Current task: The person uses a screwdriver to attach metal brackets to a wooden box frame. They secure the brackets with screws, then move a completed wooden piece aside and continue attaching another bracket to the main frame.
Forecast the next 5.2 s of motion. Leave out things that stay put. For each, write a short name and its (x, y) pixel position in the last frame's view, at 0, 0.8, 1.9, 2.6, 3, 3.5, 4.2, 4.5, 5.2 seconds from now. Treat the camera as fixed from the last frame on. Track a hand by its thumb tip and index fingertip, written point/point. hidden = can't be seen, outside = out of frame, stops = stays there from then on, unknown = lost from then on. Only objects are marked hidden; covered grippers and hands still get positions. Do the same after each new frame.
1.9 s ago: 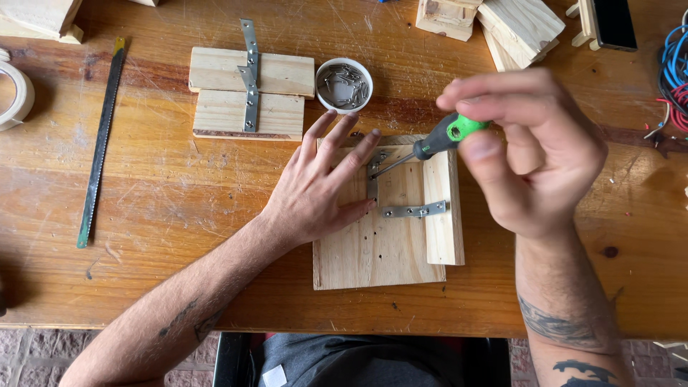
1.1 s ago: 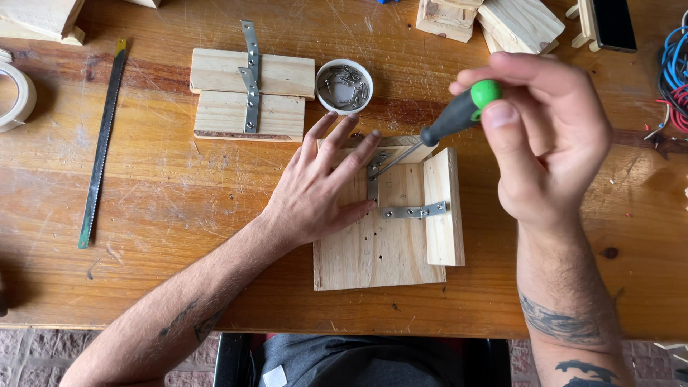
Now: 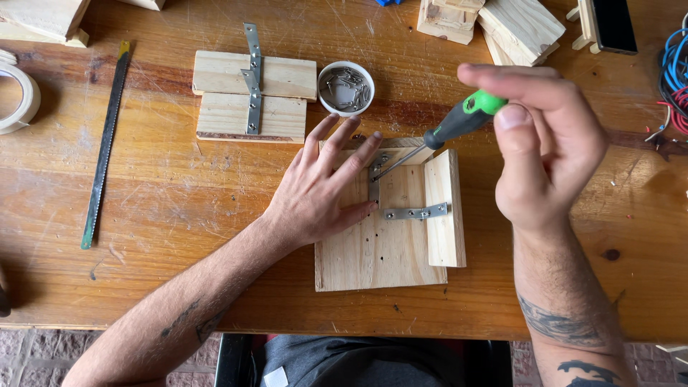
left hand: (376, 204)/(377, 137) (374, 205)/(375, 136) (379, 204)/(379, 146) (377, 205)/(379, 141) (375, 207)/(383, 151) (375, 207)/(374, 172) (374, 207)/(370, 178) stops
right hand: (509, 107)/(486, 85) (487, 118)/(478, 94) (499, 119)/(490, 92) (486, 119)/(485, 103) (507, 123)/(502, 91) (488, 128)/(488, 111) (496, 123)/(507, 88) (499, 123)/(506, 92) (512, 137)/(485, 110)

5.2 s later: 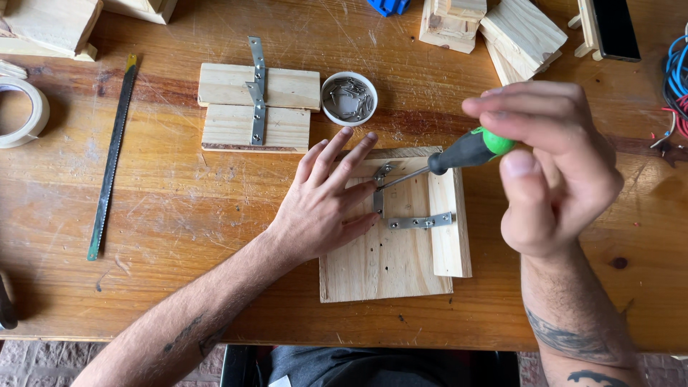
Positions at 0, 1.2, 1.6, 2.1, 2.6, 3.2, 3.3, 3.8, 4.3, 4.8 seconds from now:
green and black screwdriver: (449, 158) (473, 179) (472, 180) (482, 177) (460, 179) (436, 183) (433, 183) (442, 198) (438, 189) (436, 192)
left hand: (377, 218)/(373, 190) (374, 195)/(384, 184) (382, 184)/(374, 184) (357, 89)/(345, 85) (376, 194)/(352, 207) (373, 214)/(371, 205) stops
right hand: (517, 152)/(489, 125) (507, 175)/(513, 153) (505, 169)/(509, 156) (517, 165)/(523, 150) (473, 175)/(498, 145) (444, 184)/(459, 158) (438, 183)/(460, 157) (462, 200)/(488, 177) (469, 187)/(467, 169) (471, 196)/(463, 172)

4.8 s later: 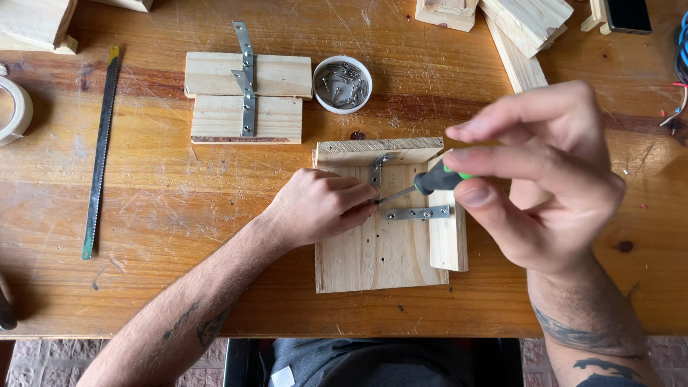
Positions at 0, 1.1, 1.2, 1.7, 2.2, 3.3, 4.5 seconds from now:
right hand: (467, 184)/(460, 158) (493, 167)/(463, 169) (476, 189)/(462, 173) (465, 178)/(465, 169) (485, 176)/(479, 141) (472, 212)/(485, 188) (462, 167)/(454, 158)

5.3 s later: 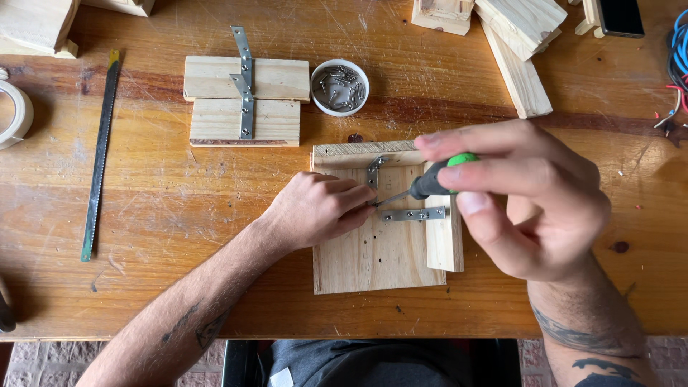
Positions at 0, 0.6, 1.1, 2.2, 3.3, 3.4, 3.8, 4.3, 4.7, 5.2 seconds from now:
green and black screwdriver: (428, 184) (429, 184) (430, 184) (466, 161) (450, 158) (449, 158) (460, 158) (502, 172) (522, 169) (528, 176)
small wooden slat with metal bracket: (375, 155) (375, 155) (375, 155) (375, 155) (375, 155) (375, 155) (375, 155) (375, 155) (387, 152) (237, 149)
left hand: (368, 205)/(363, 199) (370, 204)/(360, 201) (372, 204)/(361, 198) (374, 202)/(361, 200) (377, 204)/(368, 199) (378, 204)/(377, 196) (328, 157)/(332, 169) (334, 66)/(334, 68) (384, 162)/(370, 140) (245, 151)/(221, 126)
right hand: (473, 186)/(451, 176) (482, 183)/(466, 162) (460, 190)/(458, 173) (517, 150)/(513, 131) (479, 146)/(470, 134) (478, 147)/(466, 134) (496, 143)/(485, 133) (543, 158)/(533, 141) (571, 153)/(563, 137) (582, 159)/(577, 143)

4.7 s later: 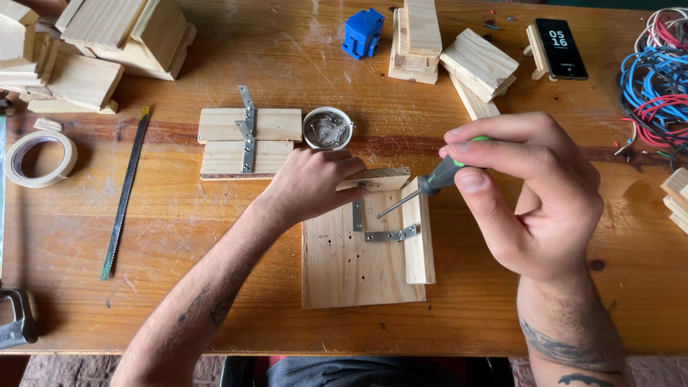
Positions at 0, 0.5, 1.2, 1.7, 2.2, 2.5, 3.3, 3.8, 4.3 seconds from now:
green and black screwdriver: (436, 178) (441, 184) (432, 185) (428, 187) (428, 187) (436, 182) (539, 165) (517, 165) (491, 165)
wooden base board with upright side: (362, 246) (362, 246) (362, 246) (362, 246) (362, 246) (362, 246) (372, 245) (376, 256) (371, 247)
small wooden slat with metal bracket: (363, 181) (233, 180) (245, 217) (249, 218) (245, 180) (240, 166) stops
left hand: (364, 191)/(352, 172) (242, 183)/(223, 163) (250, 208)/(252, 192) (247, 255)/(252, 210) (245, 201)/(248, 179) (262, 197)/(235, 137) (399, 207)/(405, 196) (360, 207)/(353, 193) (349, 190)/(344, 179)
right hand: (467, 164)/(461, 153) (474, 168)/(470, 157) (465, 169)/(459, 158) (462, 170)/(460, 157) (463, 169)/(460, 156) (473, 166)/(470, 146) (625, 161)/(620, 120) (591, 157)/(593, 124) (547, 150)/(549, 124)

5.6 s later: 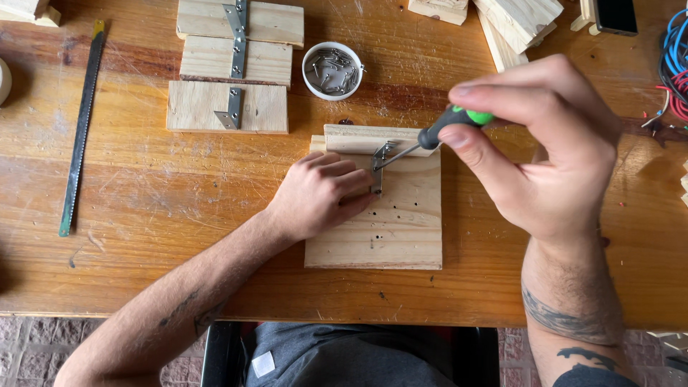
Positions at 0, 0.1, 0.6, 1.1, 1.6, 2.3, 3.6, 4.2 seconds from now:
left hand: (375, 194)/(363, 188) (375, 193)/(362, 185) (377, 194)/(365, 187) (371, 188)/(363, 185) (368, 189)/(367, 172) (369, 190)/(362, 177) (367, 190)/(360, 178) (368, 190)/(357, 179)
right hand: (445, 120)/(461, 95) (427, 123)/(469, 97) (444, 123)/(459, 90) (485, 112)/(499, 101) (504, 96)/(481, 81) (475, 118)/(472, 91) (474, 112)/(476, 103) (492, 107)/(500, 98)

